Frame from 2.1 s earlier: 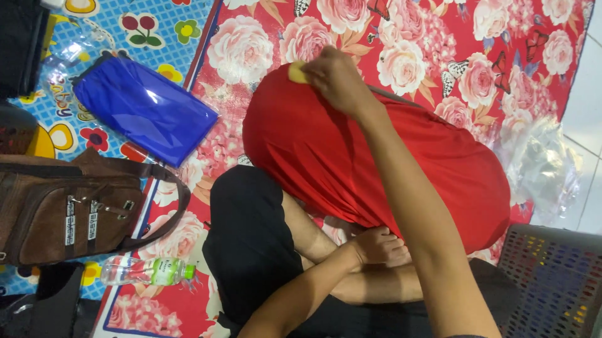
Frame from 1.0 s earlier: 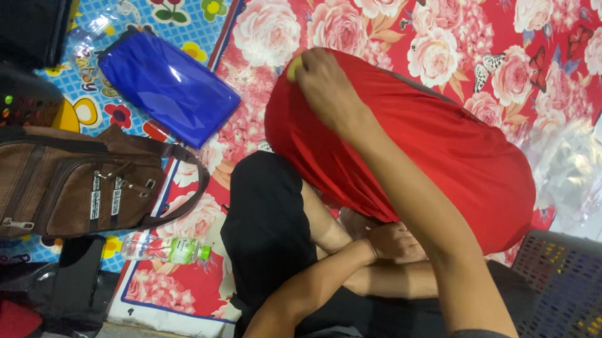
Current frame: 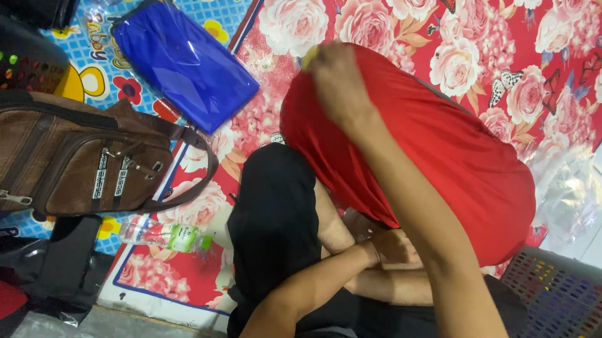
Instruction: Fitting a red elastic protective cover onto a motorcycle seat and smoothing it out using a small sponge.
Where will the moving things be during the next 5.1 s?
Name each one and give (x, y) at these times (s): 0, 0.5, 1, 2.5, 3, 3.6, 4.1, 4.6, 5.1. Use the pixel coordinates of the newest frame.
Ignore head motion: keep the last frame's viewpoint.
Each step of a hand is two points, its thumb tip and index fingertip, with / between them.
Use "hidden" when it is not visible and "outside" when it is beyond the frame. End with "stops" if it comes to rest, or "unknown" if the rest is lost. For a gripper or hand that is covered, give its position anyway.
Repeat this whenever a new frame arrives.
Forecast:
small yellow sponge: (310, 58) (363, 115) (327, 125) (356, 223) (314, 162) (474, 225) (439, 224) (409, 223) (379, 221)
red elastic seat cover: (408, 156) (406, 151) (403, 151) (398, 148) (396, 154) (411, 167) (419, 166) (408, 166) (395, 156)
left hand: (401, 229)/(397, 231) (372, 227)/(371, 225) (385, 217)/(386, 213) (410, 236)/(411, 235) (406, 243)/(402, 230) (390, 218)/(380, 220) (355, 215)/(352, 223) (347, 213)/(347, 213) (347, 213)/(351, 208)
right hand: (316, 73)/(311, 73) (361, 136)/(355, 124) (330, 142)/(326, 140) (358, 215)/(358, 215) (319, 176)/(317, 170) (468, 236)/(482, 235) (437, 233)/(453, 226) (372, 206)/(378, 211) (382, 228)/(389, 224)

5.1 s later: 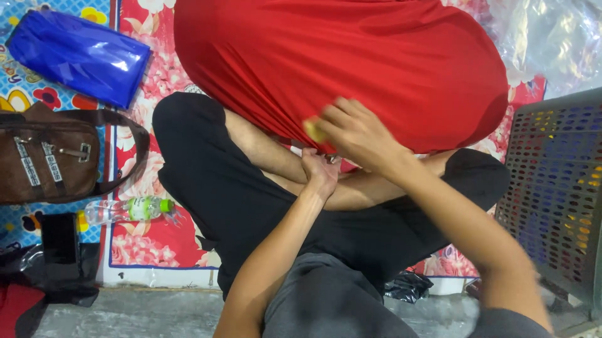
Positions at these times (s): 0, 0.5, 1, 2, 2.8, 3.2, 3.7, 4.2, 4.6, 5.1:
small yellow sponge: (314, 130) (320, 128) (326, 126) (424, 158) (429, 145) (390, 124) (307, 66) (461, 64) (350, 25) (360, 11)
red elastic seat cover: (339, 70) (345, 75) (345, 71) (358, 81) (364, 89) (363, 88) (366, 86) (347, 83) (347, 85) (338, 87)
left hand: (315, 145)/(323, 140) (311, 149)/(321, 145) (320, 148)/(325, 144) (316, 153)/(318, 150) (319, 156)/(318, 152) (315, 154)/(313, 151) (315, 154)/(317, 153) (304, 149)/(315, 144) (305, 153)/(314, 150) (305, 160)/(315, 157)
right hand: (322, 136)/(324, 127) (313, 136)/(315, 138) (330, 126)/(330, 123) (415, 148)/(424, 154) (429, 136)/(434, 142) (395, 133)/(401, 124) (317, 77)/(321, 58) (445, 77)/(455, 68) (354, 42)/(354, 28) (367, 33)/(373, 16)

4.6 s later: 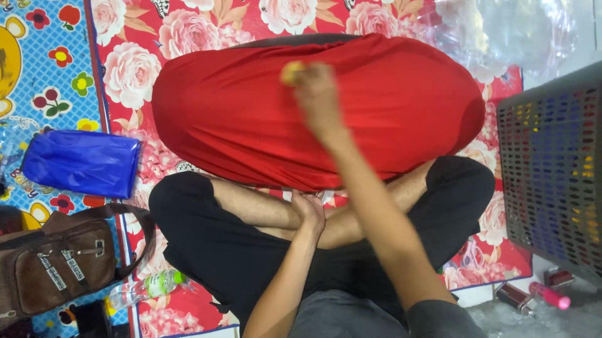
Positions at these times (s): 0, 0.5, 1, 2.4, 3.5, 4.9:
small yellow sponge: (293, 73) (294, 62) (438, 54) (329, 44) (377, 54) (467, 89)
red elastic seat cover: (318, 113) (311, 116) (309, 112) (309, 130) (303, 132) (295, 115)
left hand: (297, 186)/(305, 181) (300, 191)/(308, 186) (298, 190)/(309, 194) (305, 53)/(299, 55) (308, 49)/(304, 53) (304, 37)/(296, 38)
right hand: (301, 85)/(297, 74) (308, 77)/(306, 62) (438, 58)/(439, 52) (333, 63)/(336, 45) (383, 51)/(380, 50) (471, 101)/(469, 94)

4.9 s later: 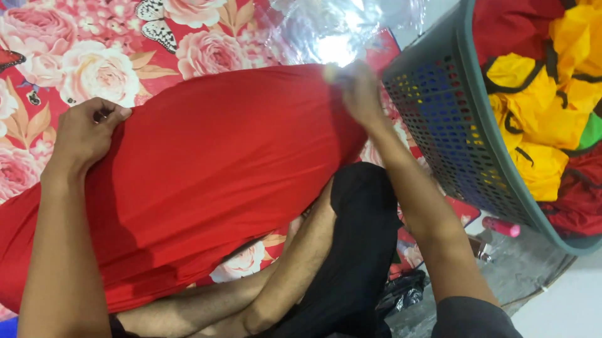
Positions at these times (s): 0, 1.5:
small yellow sponge: (332, 72) (374, 126)
red elastic seat cover: (179, 188) (185, 167)
left hand: (123, 113)/(118, 117) (211, 295)/(204, 288)
right hand: (343, 83)/(337, 76) (382, 128)/(388, 126)

